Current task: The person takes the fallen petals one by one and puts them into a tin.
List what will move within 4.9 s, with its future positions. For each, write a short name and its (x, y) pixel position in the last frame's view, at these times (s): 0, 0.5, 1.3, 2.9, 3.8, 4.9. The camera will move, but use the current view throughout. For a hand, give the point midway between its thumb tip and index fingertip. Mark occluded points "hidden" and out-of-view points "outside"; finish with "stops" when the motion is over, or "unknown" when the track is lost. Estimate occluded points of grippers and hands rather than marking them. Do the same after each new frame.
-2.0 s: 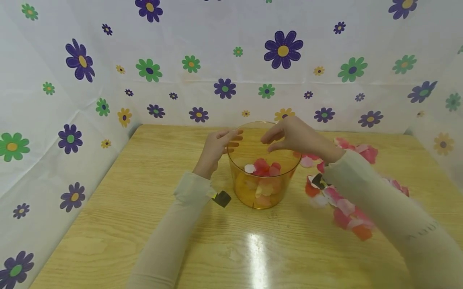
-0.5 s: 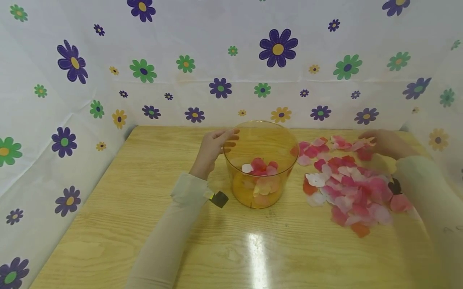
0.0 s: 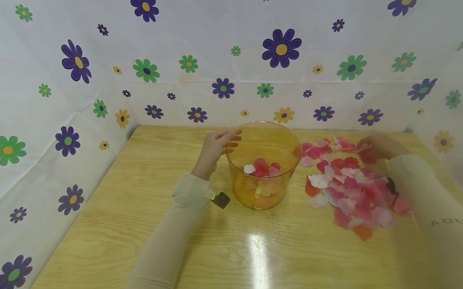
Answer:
rose pink petal: (367, 154) (367, 154) (367, 154) (375, 159) (363, 153) (283, 134)
right hand: (342, 154) (345, 154) (345, 153) (353, 157) (344, 155) (272, 138)

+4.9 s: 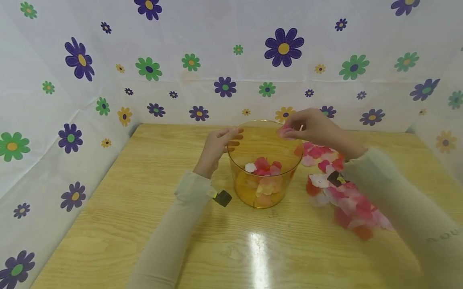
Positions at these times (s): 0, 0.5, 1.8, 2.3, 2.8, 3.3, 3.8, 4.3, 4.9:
rose pink petal: (286, 132) (276, 145) hidden hidden hidden hidden hidden hidden hidden
deep pink petal: (308, 148) (308, 148) (308, 148) (306, 147) (307, 146) (308, 145) (312, 126) (291, 129) (268, 148)
right hand: (274, 137) (269, 142) (293, 146) (289, 151) unknown

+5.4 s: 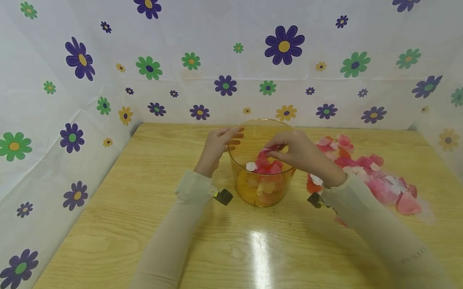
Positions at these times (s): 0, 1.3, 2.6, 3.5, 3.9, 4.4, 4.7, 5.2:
pale pink petal: hidden (331, 167) (331, 167) (338, 159) (348, 152) (350, 158) (351, 163) (351, 153)
right hand: (257, 154) (297, 132) unknown

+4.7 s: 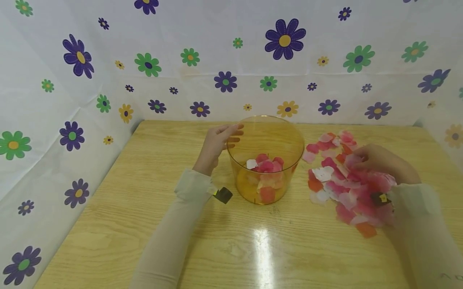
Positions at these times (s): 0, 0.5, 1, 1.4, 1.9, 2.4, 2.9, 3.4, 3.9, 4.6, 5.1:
pale pink petal: (353, 161) (352, 151) (316, 120) (275, 140) hidden hidden hidden hidden hidden hidden hidden
white petal: (323, 173) (323, 173) (323, 173) (323, 173) (323, 173) (323, 173) (323, 173) (321, 174) (322, 174) (327, 140) (291, 129)
right hand: (332, 163) (331, 156) (297, 127) (265, 141) (264, 146) (296, 144) (305, 165) (303, 170) (306, 170) (312, 137) (281, 124)

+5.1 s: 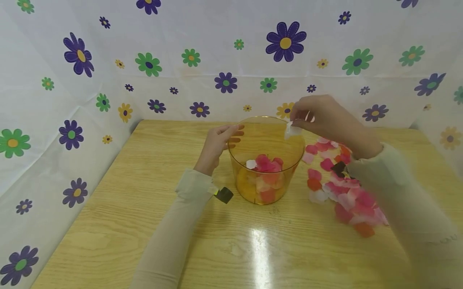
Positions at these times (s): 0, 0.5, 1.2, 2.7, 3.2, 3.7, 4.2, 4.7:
white petal: (292, 130) (269, 146) hidden hidden hidden hidden hidden hidden
right hand: (282, 125) (261, 141) (272, 138) unknown

